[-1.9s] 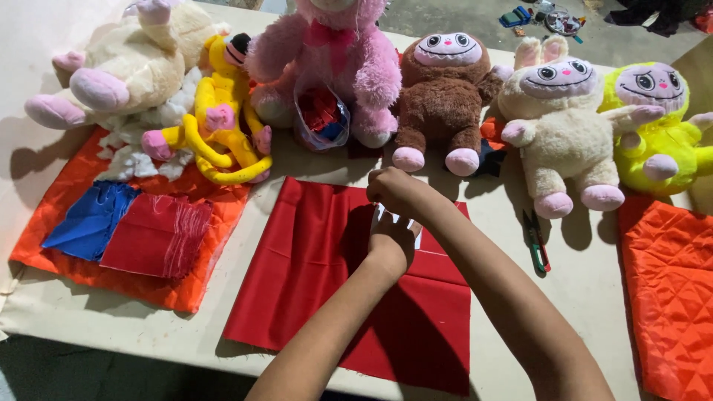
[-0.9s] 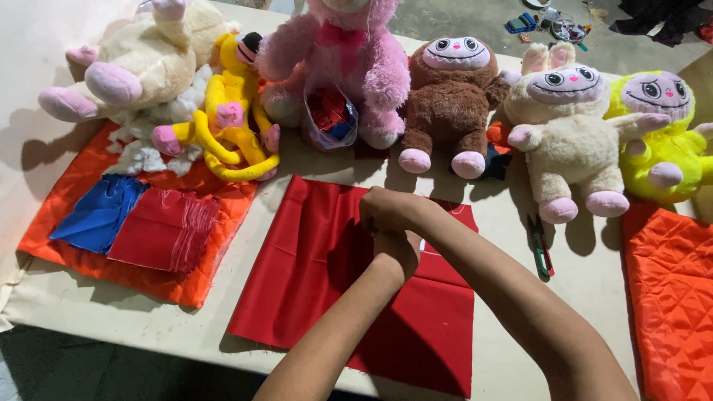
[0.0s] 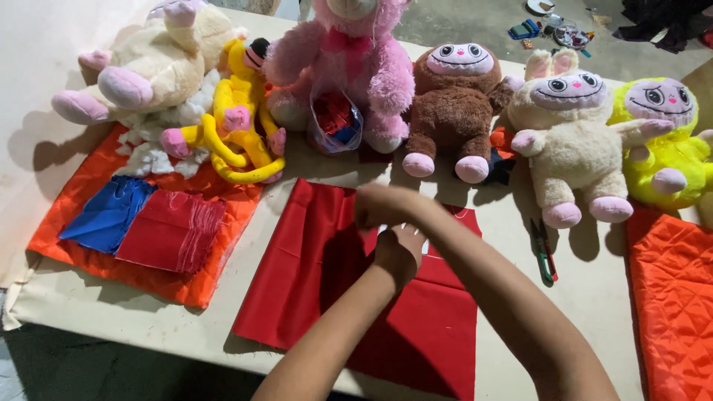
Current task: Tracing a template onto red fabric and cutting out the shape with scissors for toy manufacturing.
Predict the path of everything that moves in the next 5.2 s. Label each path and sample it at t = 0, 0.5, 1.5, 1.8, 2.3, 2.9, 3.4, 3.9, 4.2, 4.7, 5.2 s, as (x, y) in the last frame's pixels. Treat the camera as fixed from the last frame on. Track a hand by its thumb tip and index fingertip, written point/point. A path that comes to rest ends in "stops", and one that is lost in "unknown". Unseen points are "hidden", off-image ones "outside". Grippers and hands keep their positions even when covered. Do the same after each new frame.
large red fabric sheet: (362, 288) (362, 288) (362, 288) (362, 288) (362, 288) (362, 288) (362, 288) (362, 288) (360, 279) (354, 271) (354, 269)
white paper template: (403, 232) (410, 214) (422, 202) (424, 200) (394, 179) (388, 171) stops
small yellow-green tailor's chalk: hidden (479, 201) (512, 209) stops
green and red thread snips: (544, 253) (544, 253) (544, 253) (544, 253) (544, 253) (544, 253) (541, 238) (527, 219) (519, 236) (497, 249) (485, 247)
left hand: (410, 258)/(430, 230) (391, 216)/(410, 213) (400, 212)/(403, 206) (401, 211)/(403, 204) (391, 191)/(386, 172) (430, 230)/(422, 196) (430, 223)/(415, 192) (442, 251)/(435, 202) (452, 278)/(450, 217) (444, 261)/(437, 201) (440, 260)/(442, 204)
right hand: (367, 223)/(362, 230) (485, 204)/(487, 196) (457, 215)/(456, 227) (469, 206)/(465, 204) (448, 222)/(452, 211) (482, 223)/(481, 211) (533, 246)/(556, 245) (519, 223)/(522, 215) (516, 222)/(506, 244) (494, 236)/(510, 262) (483, 236)/(495, 249)

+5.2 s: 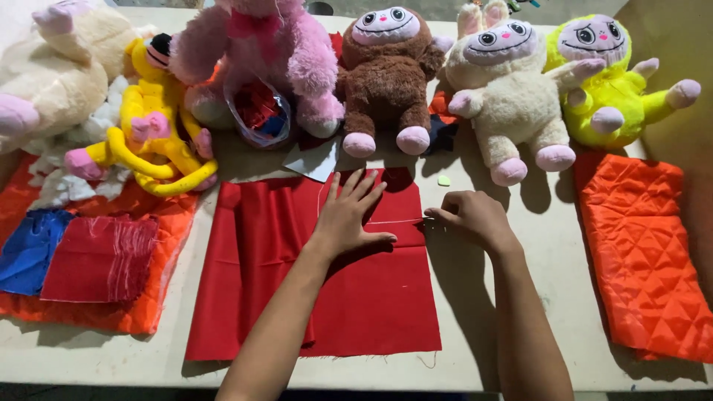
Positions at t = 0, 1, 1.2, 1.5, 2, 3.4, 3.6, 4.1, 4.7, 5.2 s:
green and red thread snips: (432, 221) (426, 218) (424, 218) (425, 218) (421, 218) (430, 216) (448, 211) (425, 221) (411, 219) (410, 221)
left hand: (392, 242)/(386, 184) (394, 242)/(384, 185) (394, 242)/(384, 185) (394, 242)/(384, 185) (394, 242)/(384, 185) (393, 242)/(384, 185) (393, 242)/(384, 186) (412, 248)/(404, 195) stops
right hand: (429, 210)/(445, 220) (426, 210)/(441, 219) (425, 210)/(439, 219) (427, 211)/(442, 218) (423, 211)/(436, 217) (429, 206)/(441, 217) (451, 202)/(461, 215) (428, 212)/(436, 225) (419, 213)/(423, 219) (420, 212)/(423, 218)

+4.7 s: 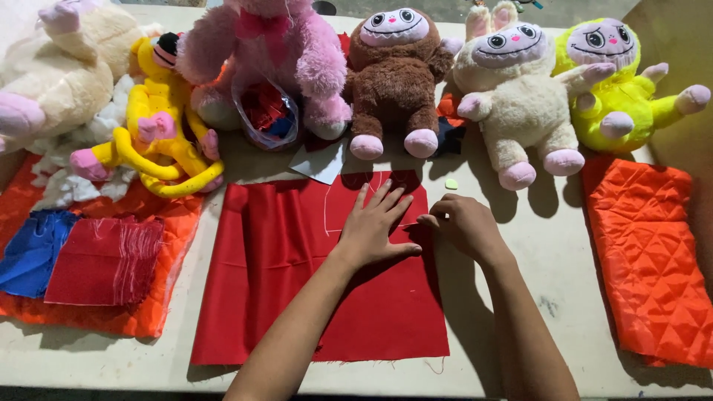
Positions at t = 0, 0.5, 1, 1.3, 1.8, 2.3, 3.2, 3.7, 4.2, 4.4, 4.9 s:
green and red thread snips: (421, 224) (420, 225) (415, 225) (414, 225) (412, 225) (409, 225) (399, 226) (397, 226) (391, 225) stops
left hand: (420, 252)/(411, 199) (421, 253)/(411, 199) (419, 253)/(411, 198) (419, 253)/(412, 199) (420, 253)/(412, 198) (418, 253)/(412, 198) (395, 256)/(388, 202) stops
right hand: (427, 217)/(432, 223) (428, 216)/(431, 221) (423, 219)/(425, 220) (422, 218)/(424, 220) (419, 218)/(423, 221) (417, 219)/(419, 221) (405, 221)/(412, 221) (402, 222)/(407, 221) (397, 222)/(404, 221) (403, 222)/(408, 222) (397, 221)/(403, 220)

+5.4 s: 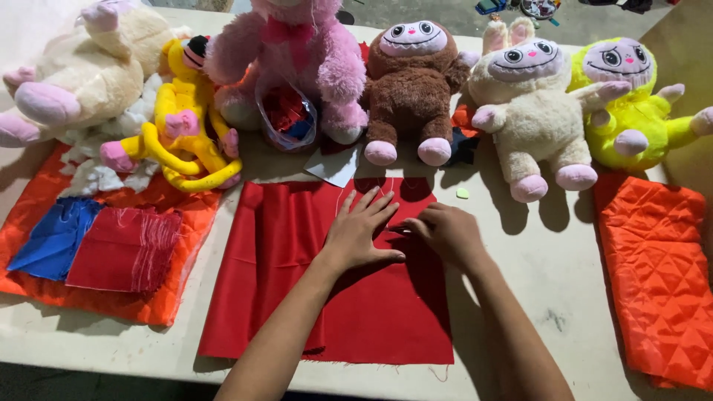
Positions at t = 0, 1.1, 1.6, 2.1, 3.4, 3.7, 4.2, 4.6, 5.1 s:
large red fabric sheet: (332, 268) (346, 268) stops
green and red thread snips: (403, 229) (424, 232) (412, 233) (396, 231) (390, 232) (387, 232) (385, 232) (390, 232) (380, 232)
left hand: (404, 261)/(398, 206) (391, 260)/(390, 201) (388, 260)/(390, 200) (389, 263)/(391, 200) (389, 262)/(392, 200) (386, 261)/(391, 200) (386, 261)/(390, 200) (388, 262)/(391, 200) (381, 259)/(390, 201)
right hand: (411, 221)/(419, 225) (428, 224)/(440, 238) (416, 225)/(426, 239) (403, 226)/(411, 231) (398, 228)/(404, 232) (393, 227)/(401, 230) (391, 228)/(401, 231) (397, 227)/(406, 232) (386, 229)/(396, 230)

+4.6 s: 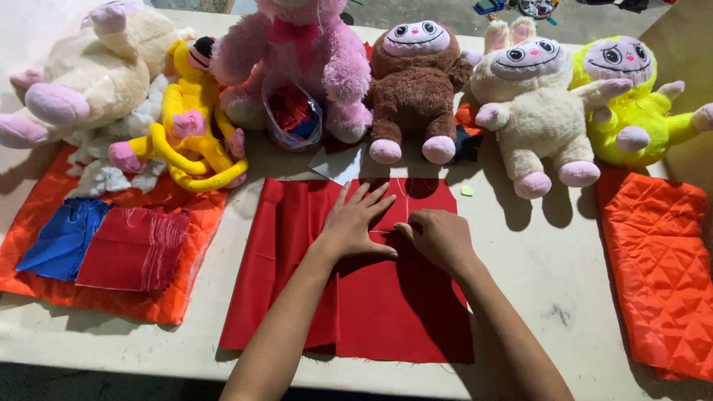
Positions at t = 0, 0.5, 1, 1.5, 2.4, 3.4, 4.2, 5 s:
green and red thread snips: (396, 231) (386, 230) (384, 231) (381, 230) (375, 231) (367, 231) (365, 229) (385, 228)
left hand: (394, 260)/(397, 198) (387, 257)/(395, 200) (383, 263)/(385, 202) (382, 262)/(384, 203) (376, 259)/(384, 203) (365, 255)/(384, 201) (364, 258)/(379, 201) (373, 264)/(377, 202)
right hand: (403, 225)/(411, 230) (392, 227)/(402, 228) (391, 227)/(400, 230) (387, 228)/(397, 230) (380, 228)/(393, 231) (372, 229)/(385, 231) (371, 229)/(381, 231) (392, 221)/(406, 231)

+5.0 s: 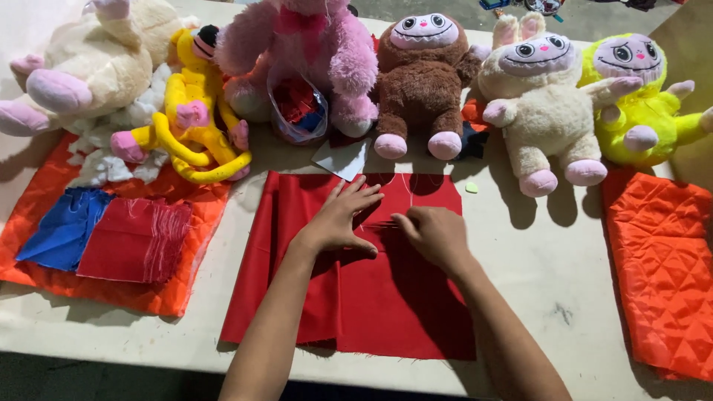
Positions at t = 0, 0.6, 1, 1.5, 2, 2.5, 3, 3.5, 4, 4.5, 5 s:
large red fabric sheet: (355, 262) (356, 263) (359, 262) (368, 260) (364, 255) (358, 252) (356, 250) (355, 248) (353, 247) stops
green and red thread snips: (390, 224) (449, 200) (476, 190) (495, 179) (445, 200) (379, 238) (370, 231) (368, 228) (367, 226) (365, 227) (364, 231)
left hand: (377, 260)/(382, 197) (361, 201)/(342, 168) (380, 202)/(376, 155) (380, 180)/(386, 166) (361, 176)/(387, 166) (372, 184)/(386, 164) (366, 179)/(382, 161) (363, 175)/(379, 157) (360, 175)/(376, 155) stops
right hand: (397, 217)/(410, 227) (446, 210)/(453, 205) (457, 203)/(465, 196) (468, 188)/(481, 187) (448, 193)/(435, 205) (385, 242)/(375, 244) (378, 237)/(365, 241) (376, 236)/(363, 245) (372, 233)/(358, 241) (373, 233)/(358, 244) (372, 239)/(358, 250)

